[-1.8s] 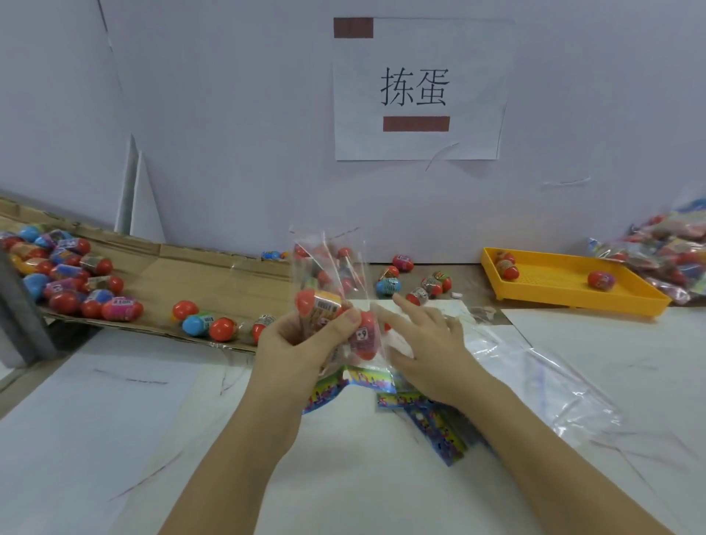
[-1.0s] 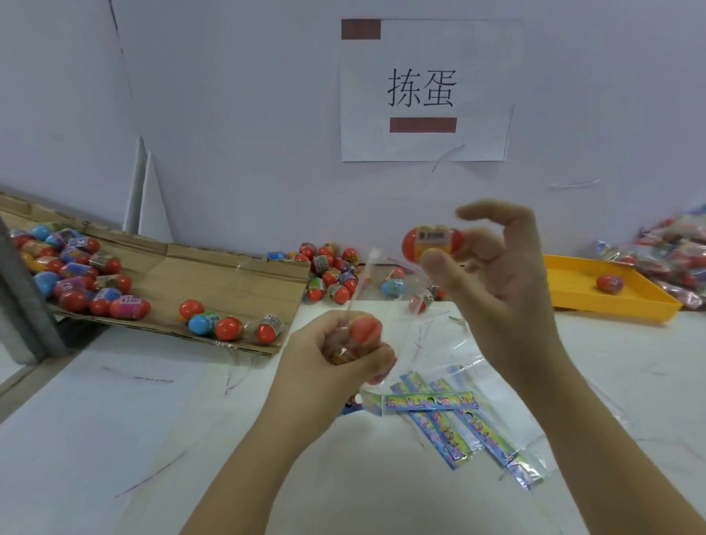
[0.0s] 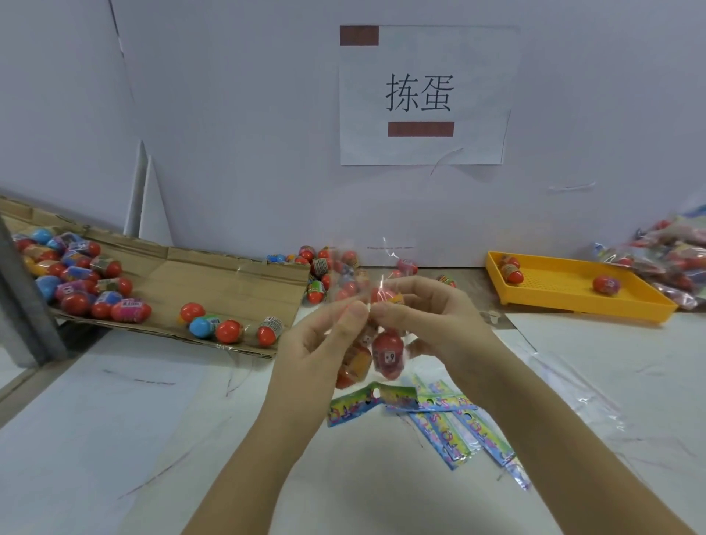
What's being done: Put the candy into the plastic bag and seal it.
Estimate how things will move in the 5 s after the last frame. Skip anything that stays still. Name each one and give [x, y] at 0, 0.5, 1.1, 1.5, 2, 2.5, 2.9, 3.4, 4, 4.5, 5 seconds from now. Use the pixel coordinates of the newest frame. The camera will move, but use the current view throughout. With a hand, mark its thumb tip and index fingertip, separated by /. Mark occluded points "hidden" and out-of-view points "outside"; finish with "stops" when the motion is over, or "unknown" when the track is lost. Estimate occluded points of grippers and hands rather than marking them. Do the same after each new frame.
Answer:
clear plastic candy bag with colorful header: [370, 336] [369, 353] [378, 381] [377, 385] [349, 367] [352, 365] [358, 355] [372, 355] [374, 355] [380, 357] [386, 365]
red candy egg with orange wrapper: [386, 300] [393, 327] [395, 364] [401, 359] [367, 338] [369, 336] [372, 323] [384, 321] [383, 318] [387, 318] [400, 320]
left hand: [363, 306]/[379, 294] [335, 301]/[347, 281] [363, 328]/[372, 282] [350, 323]/[374, 289] [316, 309]/[319, 280] [320, 303]/[315, 276] [320, 302]/[306, 269] [331, 304]/[342, 285] [336, 310]/[351, 287] [340, 314]/[357, 287] [335, 310]/[340, 321]
right hand: [370, 312]/[367, 297] [369, 293]/[381, 272] [380, 288]/[380, 287] [475, 253]/[473, 252] [496, 317]/[477, 295] [469, 293]/[454, 276] [460, 269]/[439, 251] [383, 307]/[380, 309] [395, 307]/[388, 304] [406, 312]/[395, 296] [416, 310]/[422, 306]

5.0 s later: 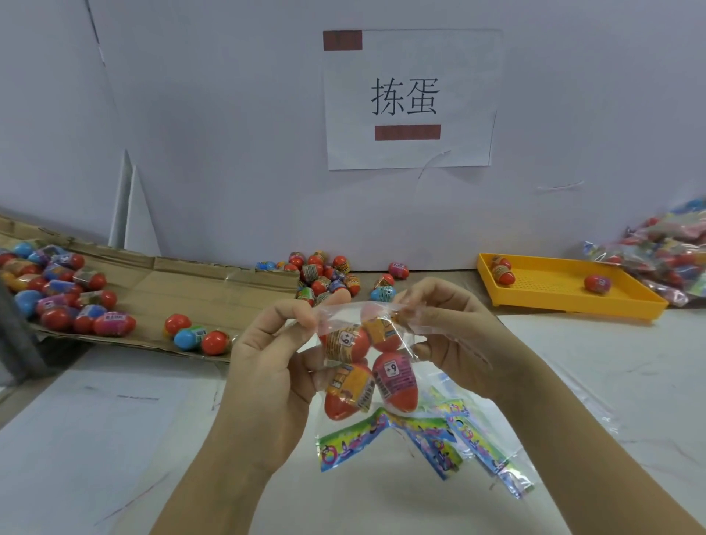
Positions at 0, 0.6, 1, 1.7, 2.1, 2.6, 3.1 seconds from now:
clear plastic candy bag with colorful header: [370, 375] [375, 379] [376, 379] [372, 355] [337, 340] [421, 406] [410, 380]
red candy egg with orange wrapper: [383, 329] [386, 327] [382, 328] [385, 313] [353, 301] [421, 343] [410, 332]
left hand: [317, 319]/[320, 331] [311, 326]/[328, 348] [307, 344]/[326, 355] [369, 344]/[360, 304] [346, 335]/[338, 313] [384, 347]/[429, 340] [395, 371]/[406, 339]
right hand: [399, 318]/[405, 313] [421, 315]/[418, 315] [416, 313]/[413, 314] [427, 312]/[416, 304] [462, 296]/[445, 298] [389, 278]/[397, 260] [422, 278]/[407, 269]

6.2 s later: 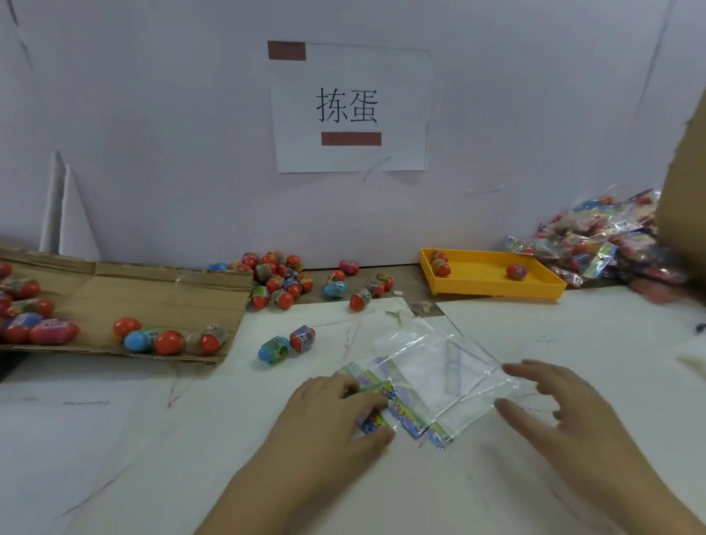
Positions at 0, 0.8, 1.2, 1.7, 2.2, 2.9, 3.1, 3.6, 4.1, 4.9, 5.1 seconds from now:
clear plastic candy bag with colorful header: hidden [306, 384] [324, 353] [283, 344] [237, 336] [322, 342] [299, 366] [299, 348] [294, 353] [291, 341] [281, 332]
blue candy egg with green wrapper: [274, 351] hidden hidden hidden [329, 301] [344, 348] [354, 321] [315, 282] [313, 303] [282, 350] [274, 346]

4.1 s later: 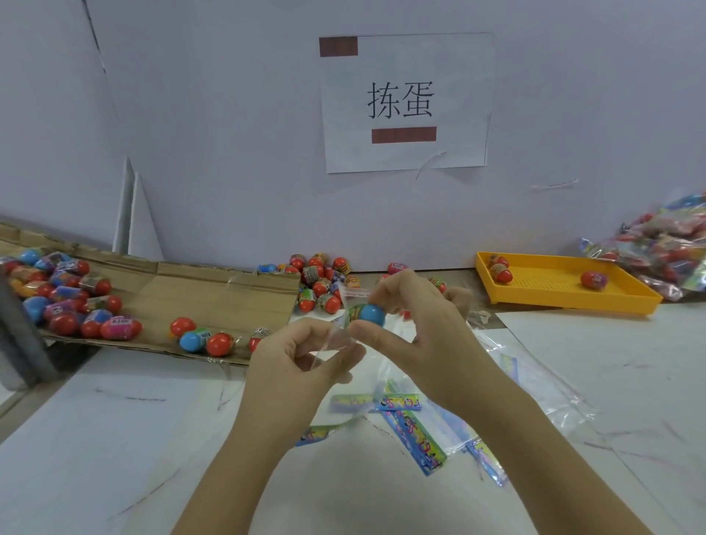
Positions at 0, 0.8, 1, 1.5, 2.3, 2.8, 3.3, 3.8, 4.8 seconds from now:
clear plastic candy bag with colorful header: [344, 370] [342, 358] [330, 344] [273, 315] [286, 304] [332, 316] [338, 321] [330, 313] [313, 314]
blue candy egg with green wrapper: [366, 317] [333, 368] [324, 360] [262, 340] [270, 325] [320, 344] [314, 338] [308, 331] [295, 334]
red candy egg with blue wrapper: hidden hidden hidden hidden [371, 287] [337, 275] [346, 320] [338, 317] [334, 342]
red candy egg with gray wrapper: [407, 306] [407, 306] [407, 306] [407, 306] hidden hidden hidden hidden [370, 224]
left hand: [364, 348]/[353, 337] [369, 325]/[363, 308] [320, 307]/[322, 298] [279, 307]/[289, 308] [311, 319]/[278, 281] [359, 349]/[333, 306] [357, 347]/[338, 299] [344, 333]/[338, 295] [334, 329]/[315, 294]
right hand: [347, 324]/[366, 306] [351, 321]/[342, 271] [322, 349]/[344, 284] [336, 323]/[324, 306] [342, 279]/[351, 270] [330, 251]/[335, 248] [329, 253]/[335, 312] [321, 291]/[335, 296] [367, 221]/[367, 210]

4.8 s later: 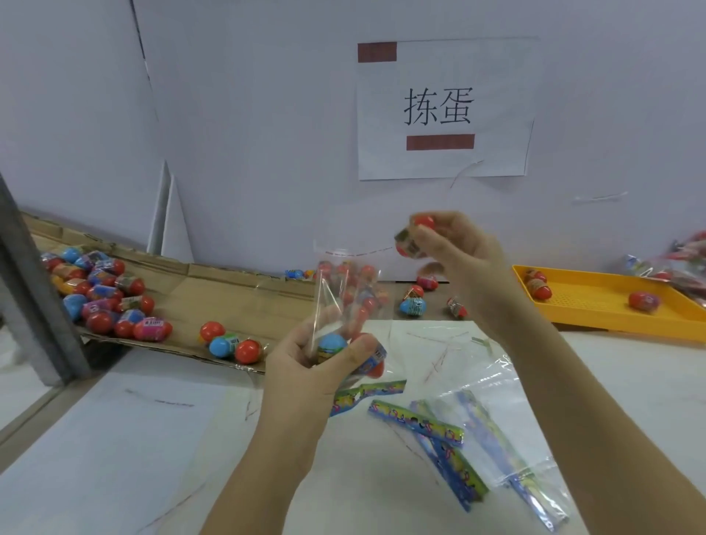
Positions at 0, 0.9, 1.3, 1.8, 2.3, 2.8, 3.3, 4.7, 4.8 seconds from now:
clear plastic candy bag with colorful header: [351, 329] [357, 346] [339, 332] [355, 342] [353, 338] [367, 339] [376, 346] [366, 361] [369, 364]
blue candy egg with green wrapper: [331, 349] [345, 385] [338, 372] [351, 383] [345, 381] hidden hidden [355, 402] [359, 406]
red candy egg with blue wrapper: [372, 360] [372, 365] [361, 353] [376, 366] [368, 365] [380, 375] [389, 384] [377, 390] [380, 394]
red candy egg with gray wrapper: [415, 236] [342, 330] [326, 319] [344, 325] [337, 328] [354, 330] [368, 340] hidden hidden
red candy egg with olive wrapper: [457, 308] [457, 308] [457, 308] [457, 308] [418, 363] [382, 263] [391, 304] [386, 364] [389, 368]
left hand: [374, 347]/[352, 307] [373, 326]/[375, 319] [349, 321]/[348, 300] [369, 326]/[360, 302] [363, 325]/[354, 305] [384, 339]/[380, 315] [397, 350]/[386, 309] [366, 323]/[360, 287] [371, 331]/[363, 279]
right hand: [410, 233]/[408, 220] [346, 270]/[338, 301] [443, 269]/[440, 244] [452, 283]/[441, 274] [390, 357]/[403, 346] [377, 260]/[376, 259] [380, 283]/[384, 286] [352, 282]/[348, 282] [350, 280]/[345, 280]

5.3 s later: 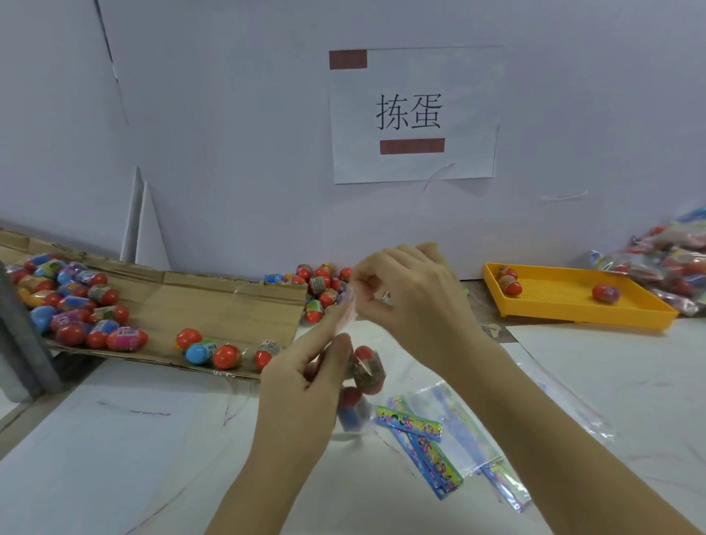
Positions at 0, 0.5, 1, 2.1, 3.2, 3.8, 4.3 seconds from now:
clear plastic candy bag with colorful header: [353, 370] [330, 363] [332, 358] [369, 381] [371, 382] [379, 405] [387, 408]
blue candy egg with green wrapper: [323, 403] [315, 403] [317, 396] [350, 406] [350, 404] [354, 410] [364, 420]
red candy egg with blue wrapper: [353, 409] [343, 394] [349, 385] [388, 400] [389, 399] [398, 407] [409, 411]
red candy egg with gray wrapper: hidden [316, 355] [319, 349] [349, 356] [345, 352] [351, 358] [354, 363]
red candy egg with olive wrapper: [367, 370] [338, 346] [351, 339] [375, 353] [375, 357] [395, 373] [394, 379]
left hand: [342, 341]/[349, 306] [304, 325]/[301, 299] [311, 320]/[301, 294] [342, 334]/[337, 311] [325, 332]/[338, 317] [321, 342]/[333, 352] [320, 364]/[323, 372]
right hand: [364, 273]/[367, 280] [488, 230]/[474, 234] [385, 334]/[378, 311] [389, 334]/[381, 332] [403, 340]/[393, 329] [411, 345]/[412, 340] [420, 347]/[420, 346]

